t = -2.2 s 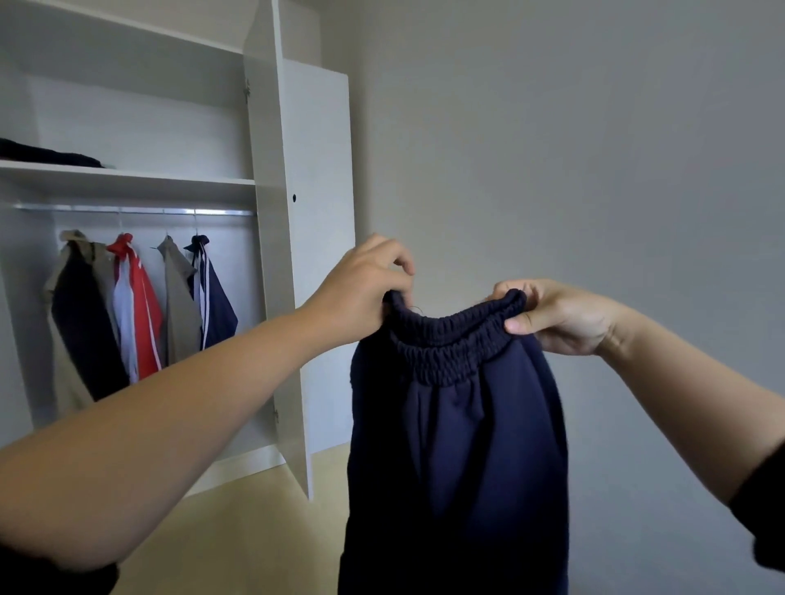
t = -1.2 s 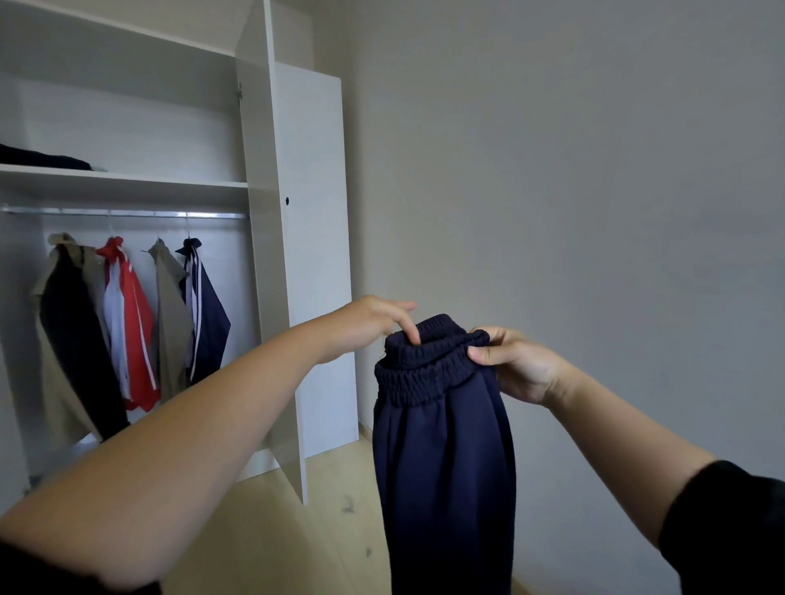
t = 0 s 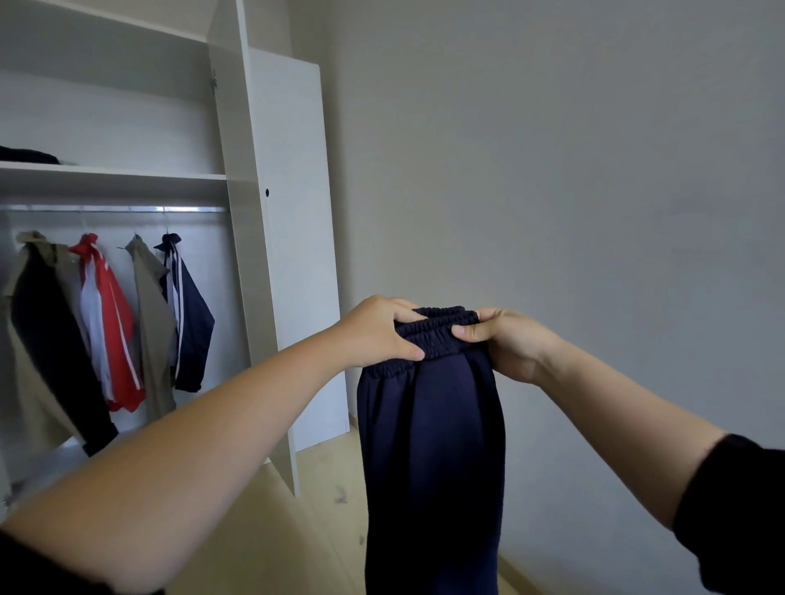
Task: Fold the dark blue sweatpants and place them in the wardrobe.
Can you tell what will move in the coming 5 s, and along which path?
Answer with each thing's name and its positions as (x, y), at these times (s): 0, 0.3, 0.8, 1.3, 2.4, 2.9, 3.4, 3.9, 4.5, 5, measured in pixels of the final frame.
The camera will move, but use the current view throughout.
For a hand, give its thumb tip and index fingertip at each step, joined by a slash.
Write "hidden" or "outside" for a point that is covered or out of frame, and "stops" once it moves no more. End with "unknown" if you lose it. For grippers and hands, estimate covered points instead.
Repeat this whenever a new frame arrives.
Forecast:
dark blue sweatpants: (433, 460) (438, 461) (436, 462) (435, 451) (443, 462) (447, 474) (452, 477) (449, 475) (430, 460) (436, 466)
left hand: (421, 353)/(443, 329) (426, 350)/(442, 332) (408, 347)/(395, 341) (415, 322)/(413, 299) (423, 352)/(427, 341) (427, 375)/(433, 359) (415, 347)/(410, 374) (426, 349)/(437, 353) (403, 322)/(410, 324) (391, 319)/(401, 323)
right hand: (449, 337)/(438, 328) (446, 333)/(455, 324) (450, 325)/(464, 324) (461, 322)/(450, 307) (438, 324)/(440, 320) (443, 348)/(439, 346) (445, 350)/(443, 352) (438, 339)/(432, 345) (460, 374)/(458, 343) (465, 347)/(479, 347)

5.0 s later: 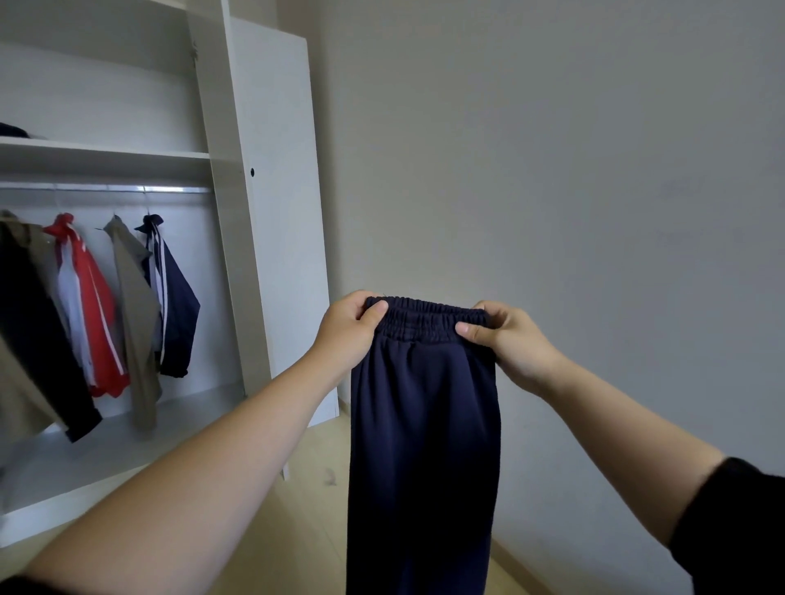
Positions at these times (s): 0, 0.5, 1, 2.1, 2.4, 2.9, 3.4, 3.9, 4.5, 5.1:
dark blue sweatpants: (423, 448) (449, 430) (635, 244) outside outside outside outside outside outside outside
left hand: (379, 300)/(390, 305) (423, 290)/(418, 286) (648, 36)/(640, 36) outside unknown
right hand: (454, 329)/(469, 329) (460, 279)/(453, 291) (716, 42)/(737, 31) unknown

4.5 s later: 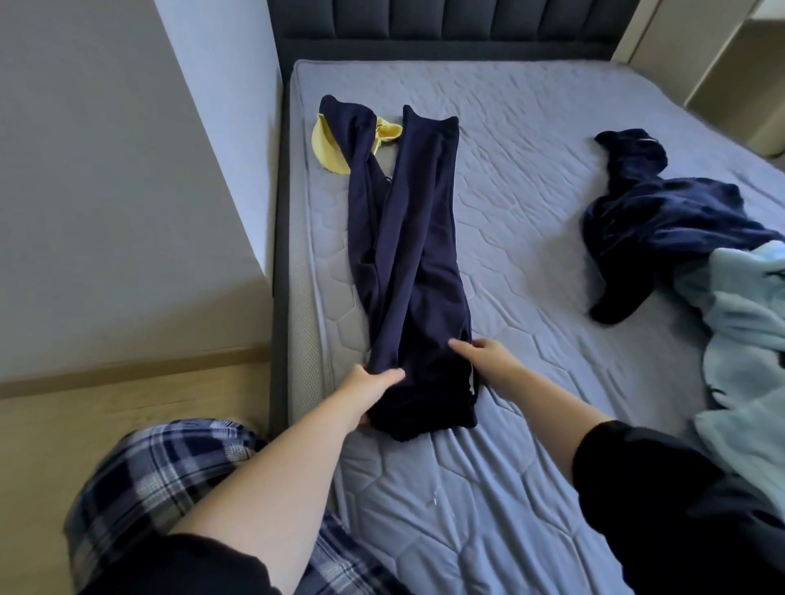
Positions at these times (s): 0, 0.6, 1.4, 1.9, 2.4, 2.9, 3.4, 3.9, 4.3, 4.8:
dark blue sweatpants: (411, 272) (436, 307) (506, 337) (506, 298) (478, 278) (447, 315) (428, 284) (433, 297) (416, 287) (438, 297)
left hand: (402, 373)/(379, 375) (464, 383)/(444, 376) (480, 356)/(475, 354) (403, 289)/(408, 287) (331, 252)/(337, 250) (358, 263)/(337, 227) (322, 200)/(327, 195) (332, 226)/(316, 224) (323, 212)/(323, 204) (348, 227)/(339, 192)
right hand: (448, 345)/(452, 357) (506, 409)/(495, 406) (553, 356)/(549, 336) (451, 289)/(453, 276) (381, 285)/(366, 280) (420, 255)/(420, 276) (432, 210)/(427, 209) (427, 262)/(429, 257) (368, 191)/(377, 197) (406, 201)/(419, 196)

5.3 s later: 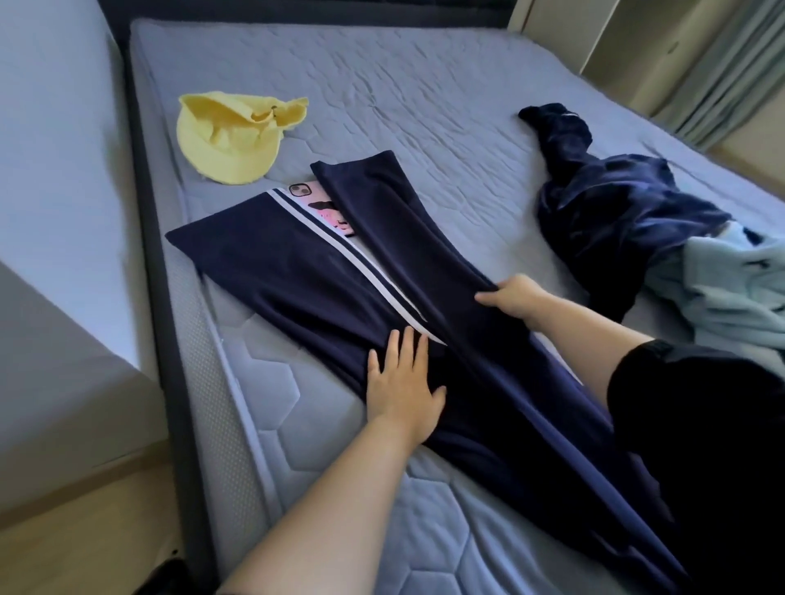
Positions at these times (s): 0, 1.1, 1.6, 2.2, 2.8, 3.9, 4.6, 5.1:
dark blue sweatpants: (478, 386) (518, 417) (540, 441) (536, 453) (512, 455) (515, 441) (456, 415) (432, 380)
left hand: (441, 380)/(420, 327) (511, 501)/(512, 464) (503, 535)/(488, 516) (463, 529)/(467, 526) (461, 481)/(459, 414) (493, 389)/(502, 362) (410, 371)/(415, 371) (364, 262)/(396, 265)
right hand: (476, 294)/(485, 301) (555, 442)/(562, 446) (638, 515)/(605, 481) (572, 589)/(592, 587) (554, 405)/(579, 381) (556, 319)/(543, 325) (480, 316)/(468, 328) (428, 225)/(415, 222)

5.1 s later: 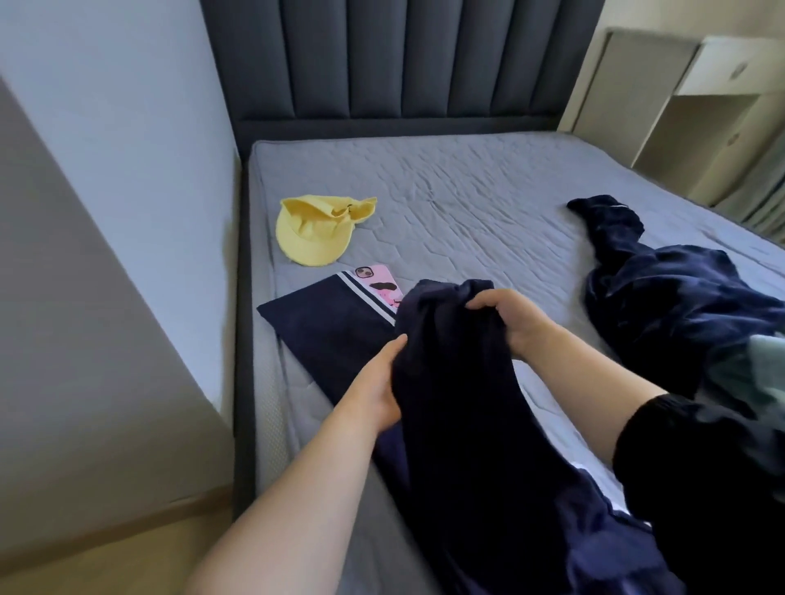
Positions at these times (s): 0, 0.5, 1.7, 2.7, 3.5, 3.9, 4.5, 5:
dark blue sweatpants: (466, 454) (432, 381) (425, 435) (545, 531) (541, 537) (543, 539) (480, 484) (467, 464)
left hand: (410, 338)/(437, 343) (319, 243)/(327, 243) (363, 392)/(362, 352) outside outside outside (560, 564)/(542, 551) (479, 510)/(472, 502)
right hand: (467, 309)/(455, 307) (400, 233)/(390, 242) (421, 365)/(428, 333) outside outside outside outside (657, 529)/(684, 503)

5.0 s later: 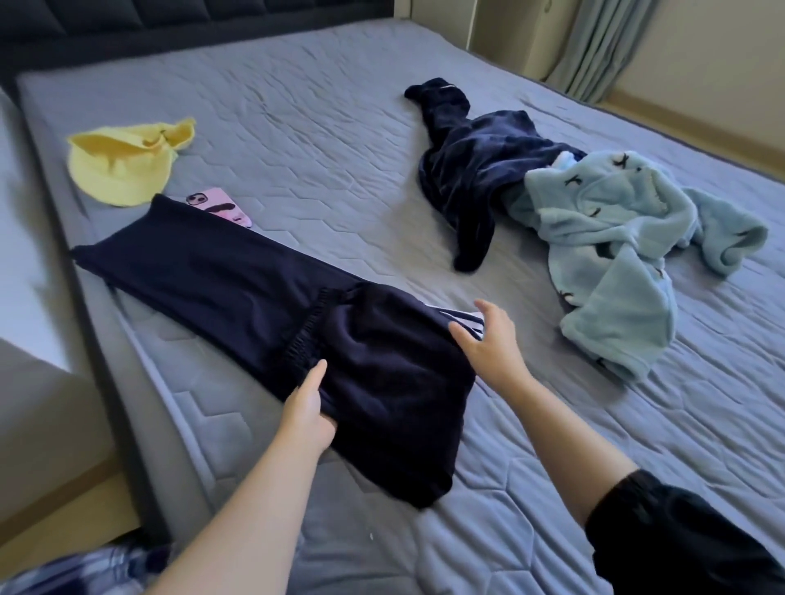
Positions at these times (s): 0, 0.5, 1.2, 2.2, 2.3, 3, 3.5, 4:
dark blue sweatpants: (313, 331) (308, 335) (312, 332) (304, 328) (303, 323) stops
left hand: (330, 362)/(332, 361) (374, 407)/(371, 395) (310, 356)/(304, 345) (397, 386)/(372, 336) (443, 419)/(421, 358) (429, 459)/(439, 390) (422, 455)/(438, 390) (417, 462)/(435, 393)
right hand: (451, 326)/(474, 305) (406, 315)/(413, 315) (397, 298)/(424, 316) (468, 285)/(464, 301) (463, 299)/(468, 311) (476, 307)/(473, 317) (477, 347)/(480, 345) (483, 331)/(483, 326)

